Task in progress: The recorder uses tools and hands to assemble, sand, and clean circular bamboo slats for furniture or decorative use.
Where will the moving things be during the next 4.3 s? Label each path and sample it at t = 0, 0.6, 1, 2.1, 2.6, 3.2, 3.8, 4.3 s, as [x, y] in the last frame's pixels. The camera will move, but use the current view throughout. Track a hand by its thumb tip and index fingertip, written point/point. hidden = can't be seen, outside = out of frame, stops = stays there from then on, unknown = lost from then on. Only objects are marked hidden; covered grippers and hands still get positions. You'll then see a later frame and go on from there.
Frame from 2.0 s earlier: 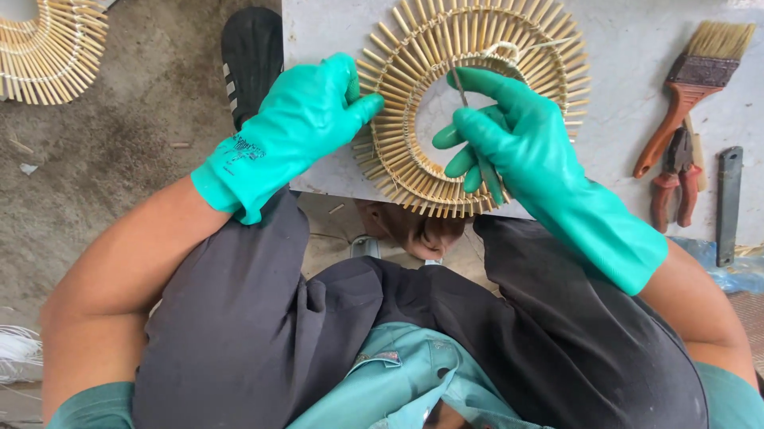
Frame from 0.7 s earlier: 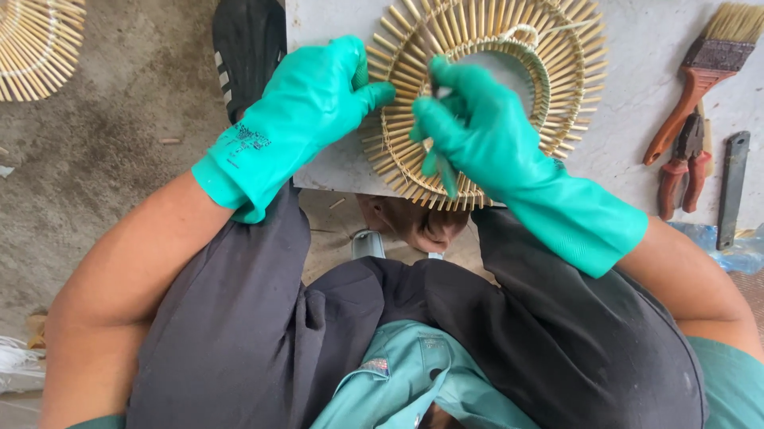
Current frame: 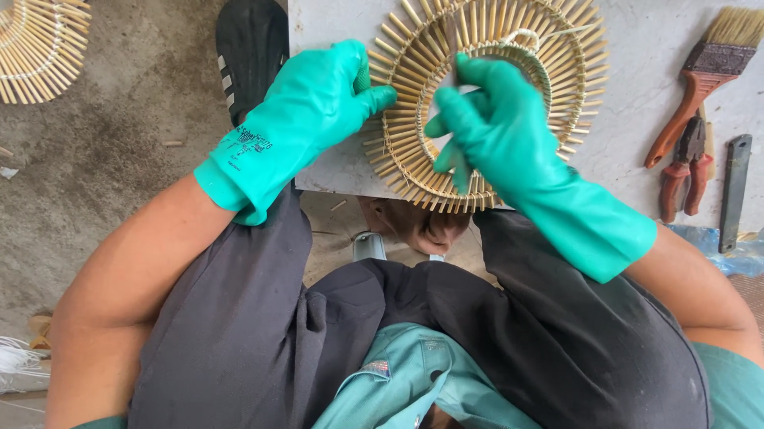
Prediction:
circular bamboo slat frame: [485, 95] [485, 96] [486, 95] [470, 92] [542, 112] [452, 107] [436, 85] [430, 94]
flat dark metal blade: [457, 107] [462, 111] [458, 109] [683, 70] [760, 76] [606, 88] [618, 76] [613, 72]
left hand: [388, 98]/[356, 90] [388, 99]/[356, 92] [387, 100]/[355, 91] [427, 90]/[413, 73] [449, 78]/[447, 53] outside [362, 4]/outside [420, 50]/outside
right hand: [451, 94]/[459, 65] [456, 95]/[459, 67] [445, 97]/[449, 70] [699, 55]/[716, 8] [711, 84]/[684, 65] [575, 87]/[561, 85] [568, 80]/[569, 71] [561, 80]/[563, 70]

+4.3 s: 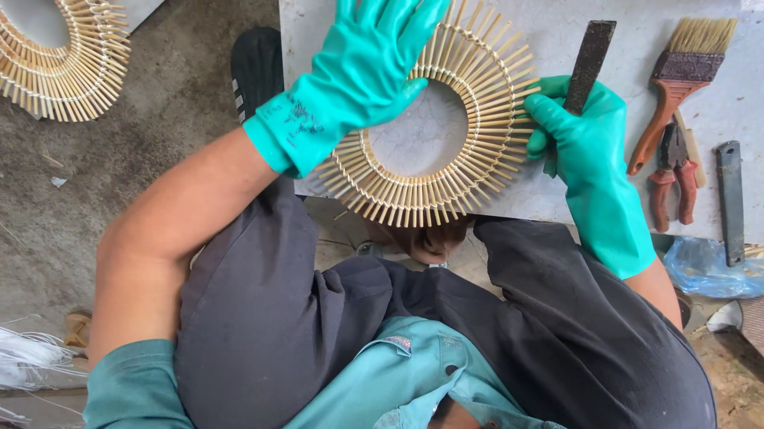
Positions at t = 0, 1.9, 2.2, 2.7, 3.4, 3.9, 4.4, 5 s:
circular bamboo slat frame: [420, 116] hidden [438, 143] [436, 138] [434, 142] stops
flat dark metal blade: [579, 93] [463, 154] [467, 153] [464, 152] [454, 157] [457, 160] [459, 156] [464, 155]
right hand: [534, 101]/[537, 93] [453, 142]/[438, 151] [456, 143]/[440, 151] [453, 141]/[440, 151] [442, 150]/[431, 157] [445, 149]/[435, 160] [447, 145]/[436, 158] [451, 142]/[440, 157]

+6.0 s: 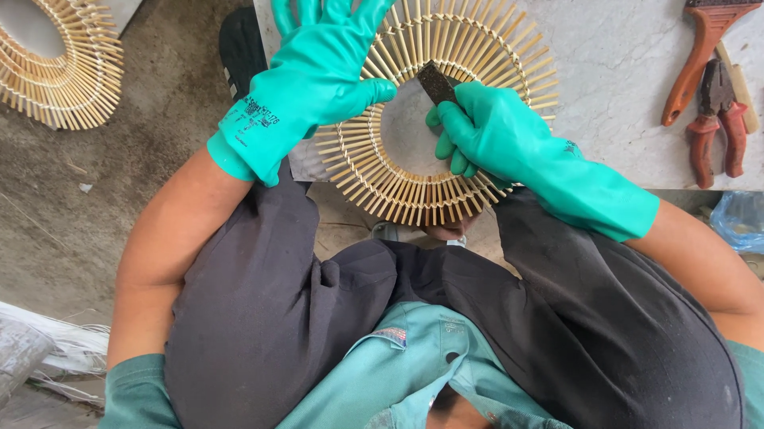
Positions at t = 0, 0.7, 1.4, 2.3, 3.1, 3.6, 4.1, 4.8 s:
flat dark metal blade: [461, 123] [477, 130] [454, 125] [458, 125] [470, 154] stops
left hand: [386, 87]/outside [384, 103]/outside [383, 85]/outside [401, 77]/outside [402, 90]/[420, 2] [398, 85]/[415, 6] [397, 94]/[408, 1] [403, 85]/outside
right hand: [443, 107]/[439, 128] [457, 133]/[461, 133] [437, 112]/[432, 127] [441, 114]/[439, 131] [452, 158]/[449, 161] stops

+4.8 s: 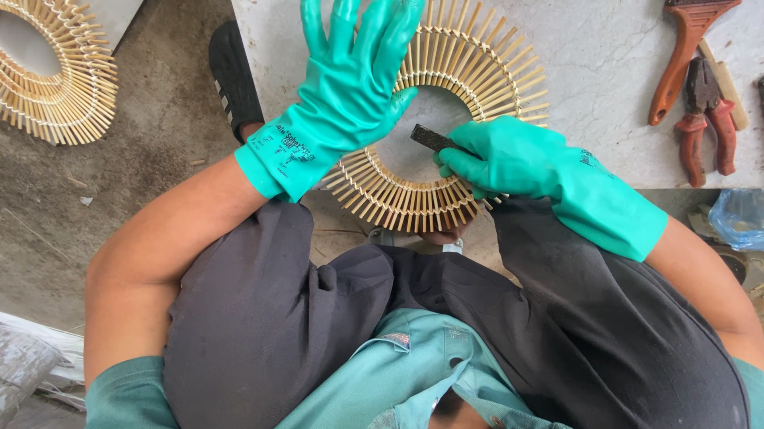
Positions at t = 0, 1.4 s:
left hand: [396, 92]/[408, 8] [413, 94]/[433, 9]
right hand: [450, 159]/[447, 165] [457, 160]/[459, 154]

